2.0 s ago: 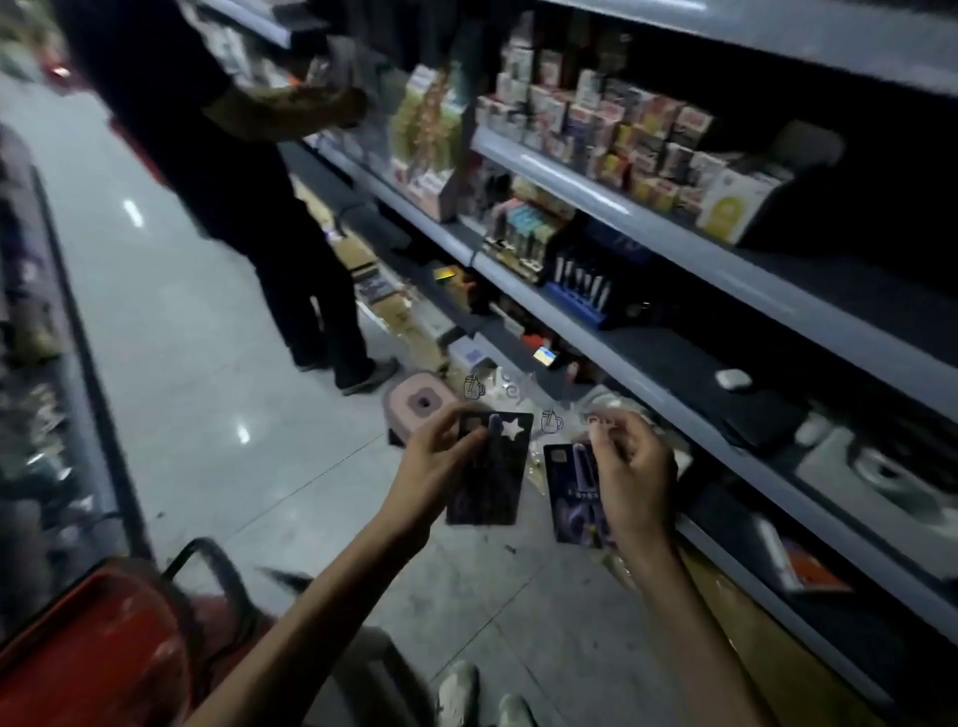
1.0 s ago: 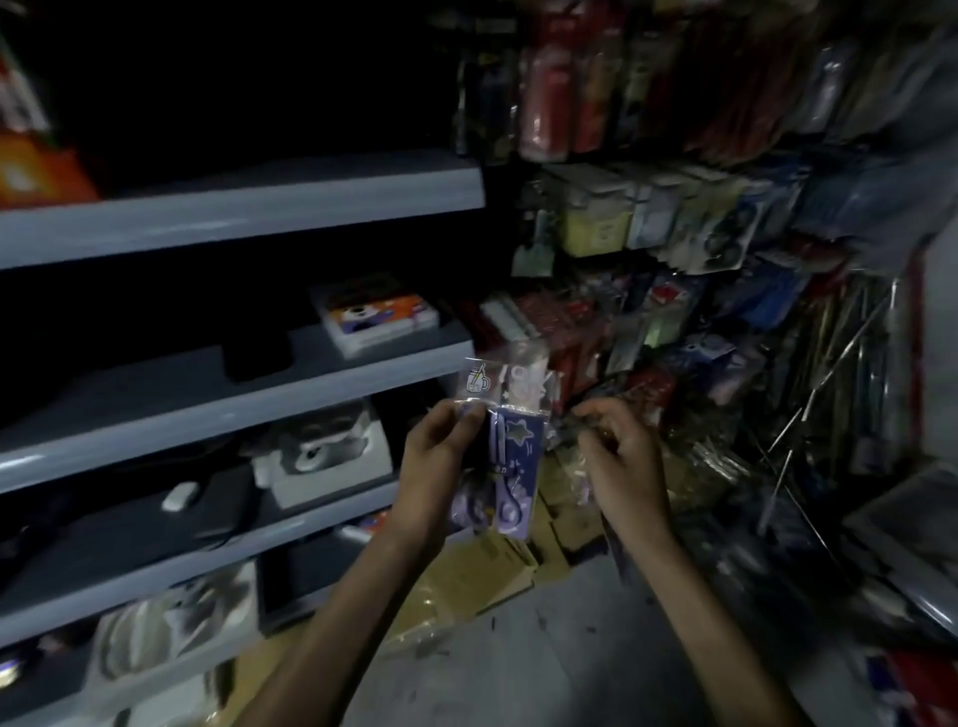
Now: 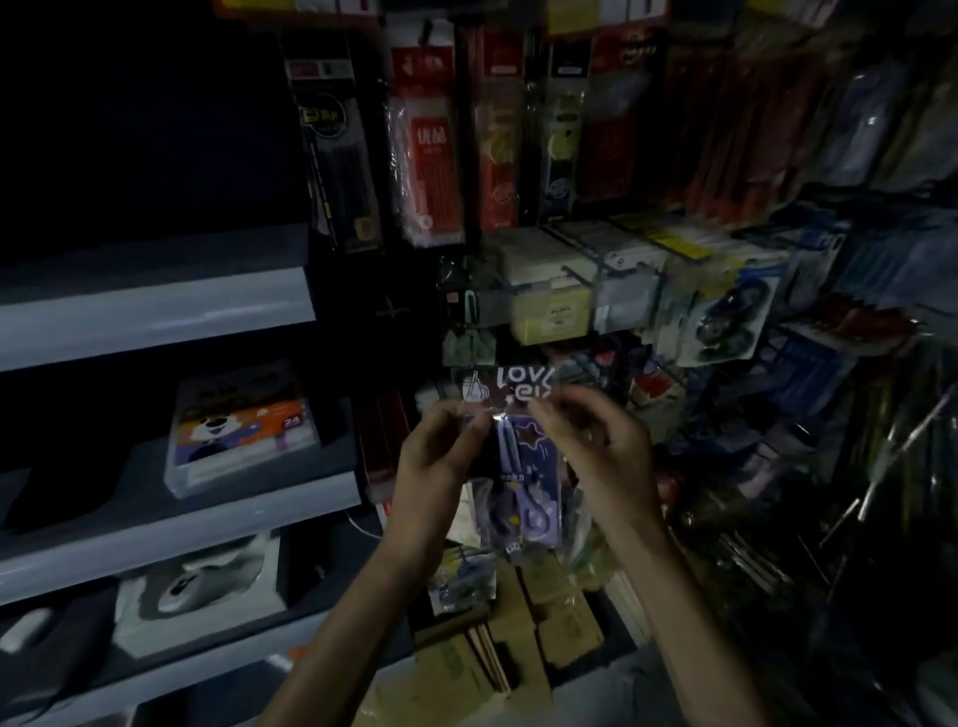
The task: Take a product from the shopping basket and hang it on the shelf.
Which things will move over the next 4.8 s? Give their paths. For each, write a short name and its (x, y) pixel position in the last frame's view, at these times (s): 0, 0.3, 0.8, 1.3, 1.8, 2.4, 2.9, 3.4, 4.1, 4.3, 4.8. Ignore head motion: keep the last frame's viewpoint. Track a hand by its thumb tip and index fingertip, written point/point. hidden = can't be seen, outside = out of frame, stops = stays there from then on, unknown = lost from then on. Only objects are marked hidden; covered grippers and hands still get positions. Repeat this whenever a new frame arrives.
purple scissors pack: (521, 462) (546, 418) (592, 391) (585, 387) (543, 372) (535, 352) (540, 346) (535, 348) (529, 342) (519, 342) (499, 332)
purple scissors pack: (584, 532) (589, 499) (614, 456) (617, 447) (587, 444) (556, 435) (555, 430) (565, 408) (590, 449) (582, 457) (545, 428)
clear plastic label holder: (476, 307) (476, 307) (476, 307) (476, 307) (483, 270) (487, 269) (495, 272) (510, 304) stops
left hand: (477, 419)/(489, 422) (503, 403)/(513, 403) (519, 399)/(523, 398) (491, 335)/(476, 320) (491, 303)/(500, 283) (493, 316)/(492, 286) (498, 321)/(495, 290) (497, 371)/(476, 361) (486, 411)/(480, 403) (485, 406)/(473, 407) (466, 373)/(457, 379)
right hand: (543, 404)/(540, 400) (551, 391)/(547, 399) (574, 365)/(572, 370) (568, 361)/(566, 363) (538, 336)/(537, 341) (520, 312)/(516, 320) (513, 314)/(515, 323) (516, 313)/(515, 333) (520, 377)/(545, 400) (516, 382)/(540, 405) (496, 349)/(510, 372)

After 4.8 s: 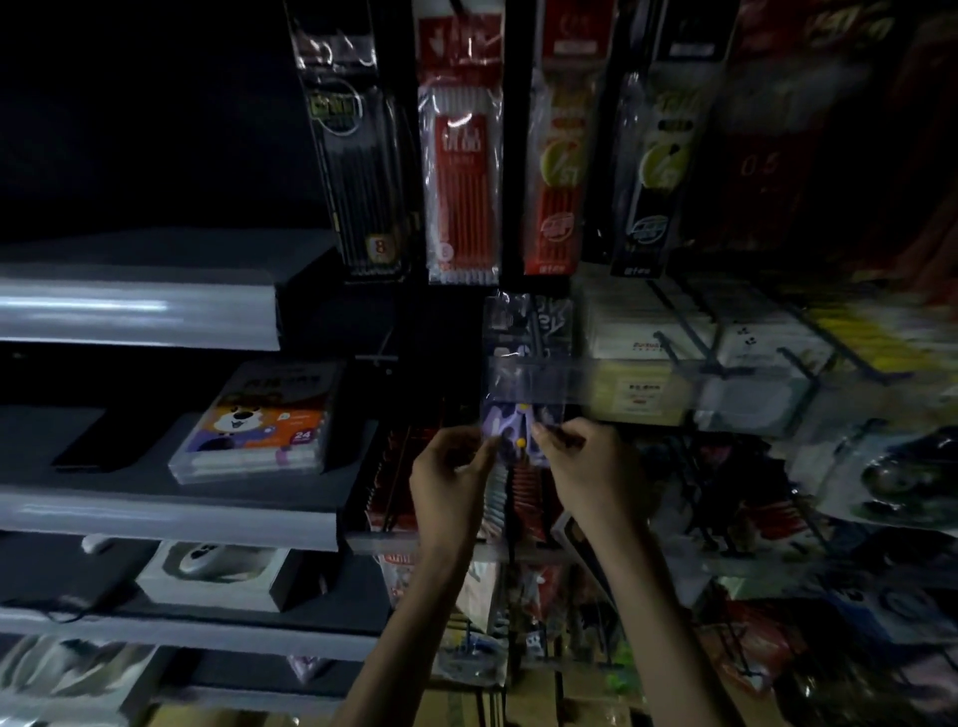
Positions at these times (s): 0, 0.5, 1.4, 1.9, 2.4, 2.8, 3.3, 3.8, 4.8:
purple scissors pack: (524, 408) (530, 391) (521, 378) (521, 378) (521, 378) (521, 378) (521, 378) (521, 378) hidden
purple scissors pack: (575, 543) (574, 530) (577, 547) (592, 567) (501, 618) (525, 639) (577, 534) (558, 498) (530, 458)
clear plastic label holder: (536, 378) (536, 378) (536, 378) (536, 378) (536, 378) (536, 378) (536, 378) (547, 372) (556, 336)
left hand: (495, 437)/(486, 440) (498, 441)/(493, 423) (495, 454)/(483, 423) (543, 573)/(542, 536) (450, 658)/(473, 626) (464, 648)/(490, 635) (487, 436)/(479, 405) (480, 378)/(499, 379) (475, 399)/(499, 352)
right hand: (538, 418)/(552, 451) (535, 431)/(545, 444) (564, 421)/(569, 451) unknown

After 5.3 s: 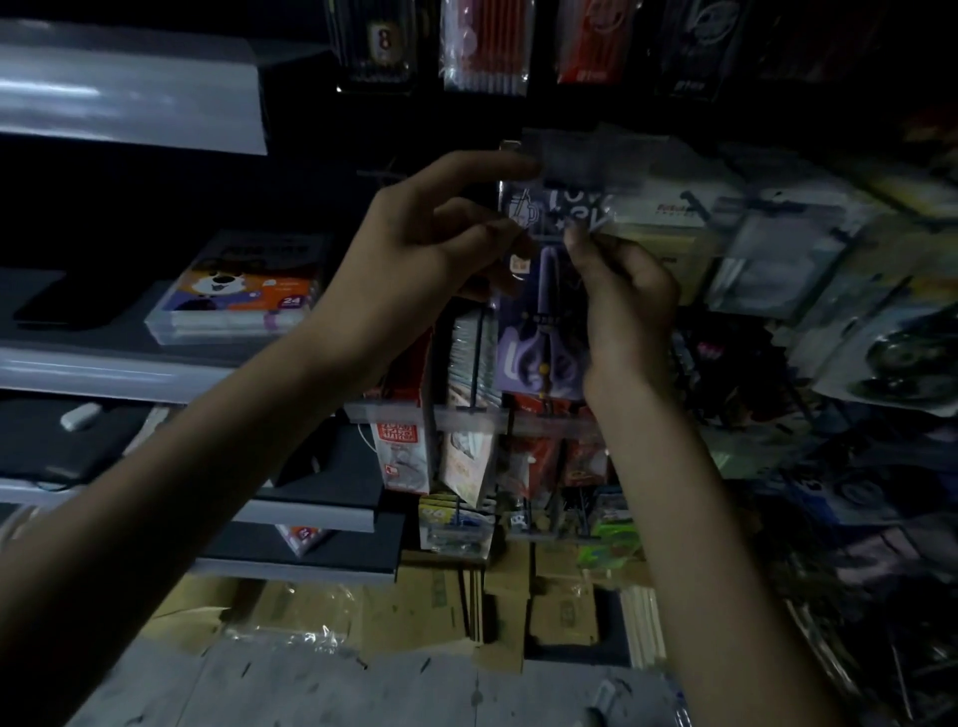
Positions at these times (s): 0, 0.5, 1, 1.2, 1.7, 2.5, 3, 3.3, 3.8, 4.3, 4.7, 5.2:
purple scissors pack: (545, 303) (541, 309) (537, 299) (540, 296) (542, 278) (534, 261) (536, 254) (536, 257) (524, 252) (524, 252) hidden hidden
clear plastic label holder: (587, 157) (560, 223) (560, 223) (560, 223) (560, 223) (560, 223) (560, 223) (560, 223) (560, 223) (560, 223) hidden hidden
left hand: (497, 231)/(528, 176) (497, 324)/(495, 301) (501, 348)/(488, 330) (502, 345)/(488, 342) (509, 319)/(504, 315) (498, 306)/(495, 289) (499, 307)/(501, 302) (498, 305)/(496, 306) (508, 350)/(498, 335) (329, 491)/(320, 457) outside/(110, 699) outside
right hand: (570, 227)/(566, 246) (575, 254)/(570, 266) (563, 328)/(582, 315) (553, 348)/(573, 341) (554, 314)/(573, 309) (543, 310)/(576, 281) (537, 294)/(551, 298) (544, 298)/(556, 299) (539, 336)/(548, 318) (357, 473)/(353, 427) (193, 645)/(182, 593) outside

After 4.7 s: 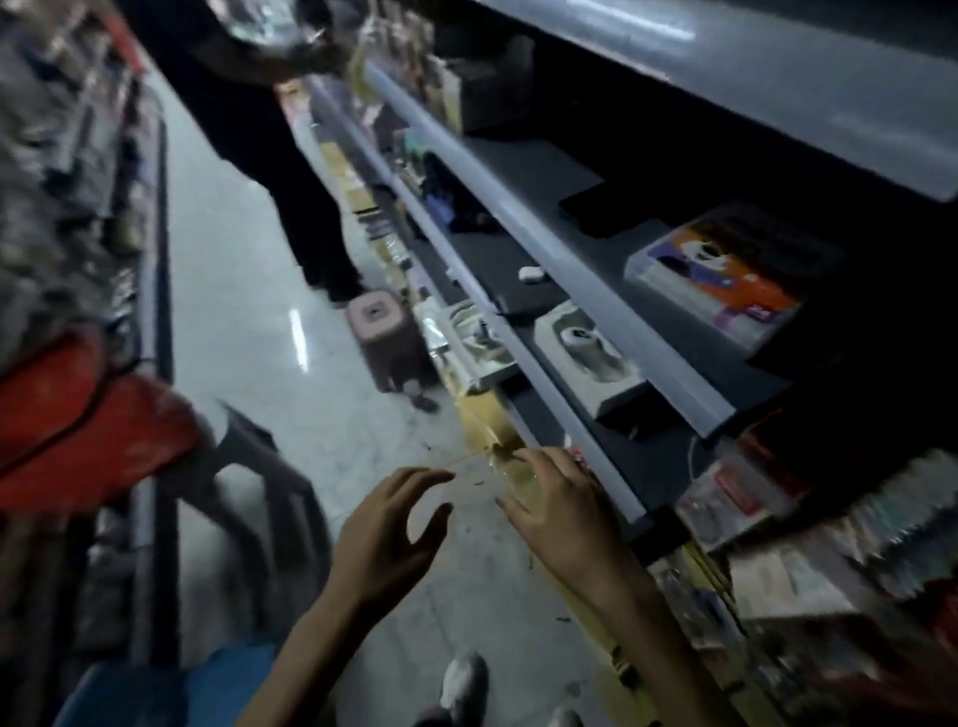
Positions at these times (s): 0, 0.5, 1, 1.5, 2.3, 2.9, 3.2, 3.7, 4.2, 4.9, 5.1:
pink scissors pack: hidden hidden hidden hidden (121, 457) (121, 457) (113, 460) (105, 455) (18, 419) (62, 405) (68, 389)
left hand: (450, 512)/(455, 478) (292, 556)/(280, 530) (146, 493)/(136, 481) (69, 434)/(54, 434) (40, 423)/(42, 449) (47, 444)/(49, 457) (46, 447)/(49, 452) (42, 439)/(49, 448) outside (52, 408)/(54, 408) (72, 431)/(79, 433)
right hand: (499, 493)/(513, 455) (340, 487)/(351, 453) (188, 438)/(197, 418) (120, 400)/(124, 395) (80, 395)/(107, 389) (95, 456)/(96, 449) (119, 458)/(112, 448) (91, 453)/(108, 442) (26, 402)/(6, 402) (34, 392)/(51, 381) (50, 386)/(46, 383)

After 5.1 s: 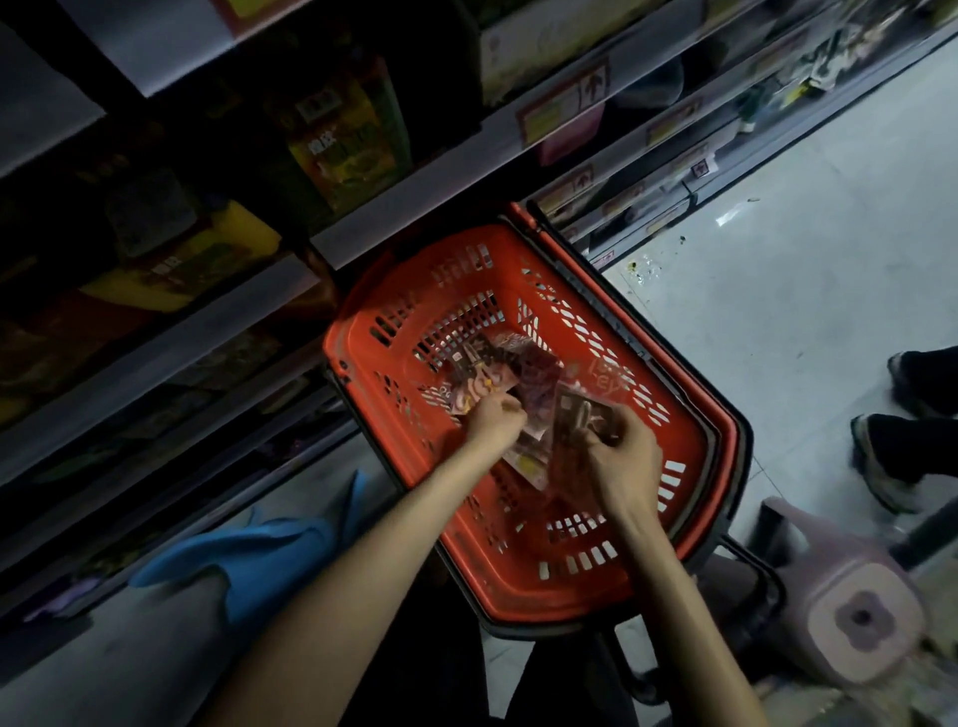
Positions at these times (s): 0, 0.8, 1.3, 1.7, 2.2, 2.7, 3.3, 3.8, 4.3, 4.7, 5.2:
pink scissors pack: (477, 375) (488, 376) (507, 389) (502, 440) (543, 556) outside outside hidden hidden hidden hidden
pink scissors pack: (584, 438) (592, 451) (563, 435) (553, 466) (642, 593) outside outside hidden hidden hidden hidden
left hand: (519, 418)/(522, 410) (493, 404)/(500, 384) (464, 424)/(509, 377) (464, 482)/(504, 442) (588, 522)/(594, 456) outside outside unknown
right hand: (580, 428)/(587, 407) (602, 411)/(595, 408) (570, 389)/(561, 395) (553, 414)/(552, 412) (659, 535)/(671, 513) outside unknown

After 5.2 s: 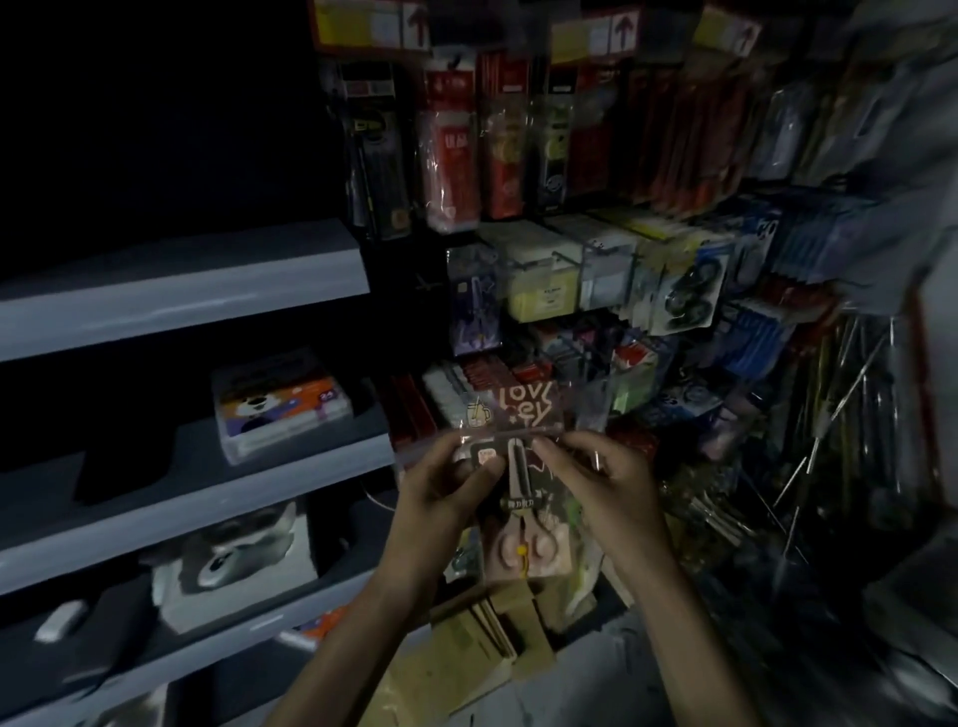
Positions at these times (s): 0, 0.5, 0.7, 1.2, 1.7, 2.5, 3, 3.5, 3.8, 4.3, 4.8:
pink scissors pack: (519, 487) (524, 405) (530, 393) (538, 355) (529, 333) (521, 318) (520, 319) (514, 320) (509, 317) (516, 322) (502, 325)
pink scissors pack: (588, 570) (569, 449) (575, 431) (580, 386) (575, 361) (551, 362) (552, 367) (549, 365) (551, 363) (584, 372) (574, 395)
clear plastic label holder: (482, 282) (482, 282) (482, 282) (514, 280) (510, 252) (521, 249) (522, 249) (526, 275) stops
left hand: (493, 459)/(502, 443) (488, 371)/(495, 366) (499, 354)/(503, 348) (504, 283)/(510, 297) (493, 268)/(503, 264) (503, 273)/(512, 265) (498, 276)/(507, 266) (493, 309)/(500, 300) (490, 337)/(483, 327) (495, 344)/(498, 342) (497, 350)/(497, 354)
right hand: (541, 443)/(534, 448) (544, 373)/(541, 368) (557, 352)/(550, 352) (546, 322)/(549, 317) (536, 294)/(539, 290) (522, 278)/(525, 284) (523, 278)/(523, 281) (521, 283)/(524, 287) (525, 289)/(525, 296) (540, 311)/(537, 303) (520, 343)/(526, 351)

